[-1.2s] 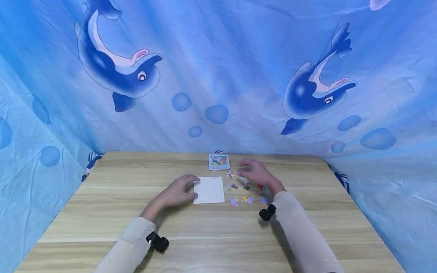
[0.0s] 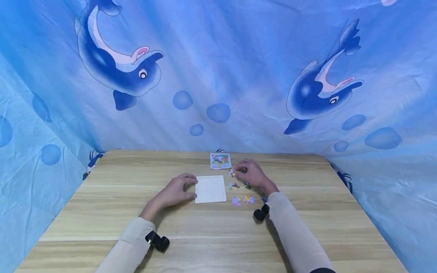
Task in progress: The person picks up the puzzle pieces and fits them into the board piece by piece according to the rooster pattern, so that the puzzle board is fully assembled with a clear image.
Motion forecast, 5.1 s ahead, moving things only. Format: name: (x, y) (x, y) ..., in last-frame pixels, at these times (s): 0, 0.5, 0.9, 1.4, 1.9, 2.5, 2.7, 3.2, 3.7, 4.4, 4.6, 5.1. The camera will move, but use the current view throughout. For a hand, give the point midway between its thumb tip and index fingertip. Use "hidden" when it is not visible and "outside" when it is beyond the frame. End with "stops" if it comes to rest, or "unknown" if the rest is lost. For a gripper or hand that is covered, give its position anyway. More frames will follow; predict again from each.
puzzle piece with rooster head: (232, 173) (230, 174) (219, 178) (206, 182) (202, 181) stops
right hand: (231, 174) (230, 174) (218, 177) (205, 181) (202, 182) (200, 183) (200, 183) (200, 183) (208, 179) (246, 175) stops

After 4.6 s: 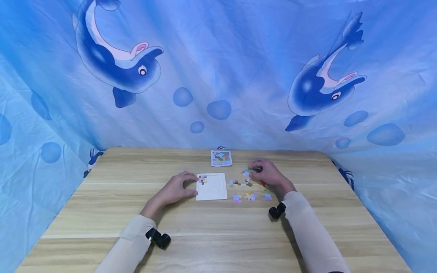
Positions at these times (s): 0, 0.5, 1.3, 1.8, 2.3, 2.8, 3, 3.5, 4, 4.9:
light blue puzzle piece: (247, 172) (247, 173) (246, 171) (235, 172) (223, 175) (214, 177) (213, 178) stops
right hand: (245, 174) (246, 174) (247, 172) (235, 173) (222, 176) (214, 178) (212, 178) (210, 179) (209, 180) (206, 180)

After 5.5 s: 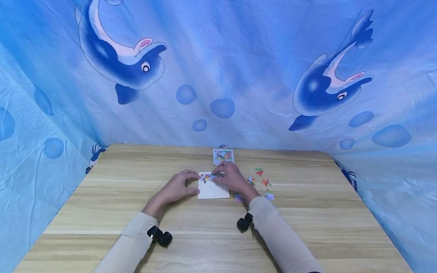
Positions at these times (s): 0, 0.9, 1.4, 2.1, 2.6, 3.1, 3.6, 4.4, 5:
green and red corner puzzle piece: (259, 171) (259, 171) (259, 171) (260, 171) (259, 172) (257, 171) (245, 172) (224, 177) (222, 177)
right hand: (207, 178) (246, 172) (258, 172) (257, 172) (258, 172) (255, 171) (243, 172) (222, 176) (219, 178)

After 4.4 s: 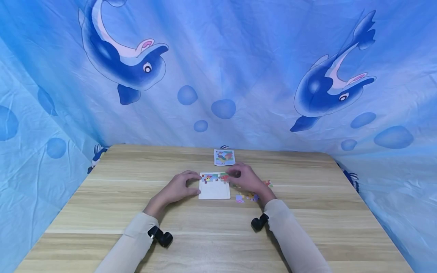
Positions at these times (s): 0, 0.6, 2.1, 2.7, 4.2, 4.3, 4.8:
right hand: (223, 177) (220, 178) (217, 179) (231, 180) (237, 185) (237, 185) (229, 183)

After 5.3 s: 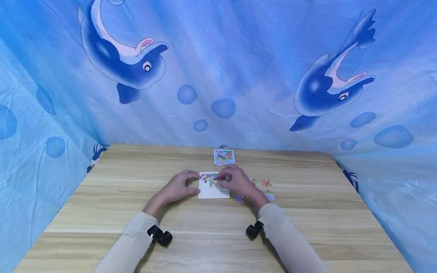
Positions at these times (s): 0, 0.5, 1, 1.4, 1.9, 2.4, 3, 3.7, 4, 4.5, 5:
multicolored edge puzzle piece: (214, 183) (207, 185) stops
right hand: (213, 183) (205, 185) (204, 186) (204, 185) (199, 186) (199, 187) (220, 179) (251, 182) stops

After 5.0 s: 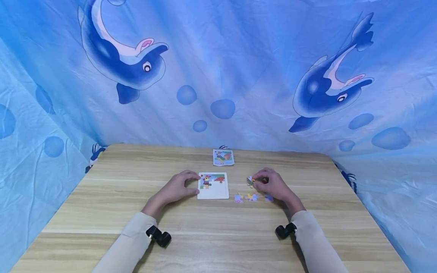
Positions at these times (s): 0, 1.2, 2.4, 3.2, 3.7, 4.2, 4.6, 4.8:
green and blue center puzzle piece: (250, 181) (220, 183) (212, 185) stops
right hand: (249, 183) (219, 184) (210, 187) (208, 187) (231, 183) (257, 181) (266, 185) (266, 185)

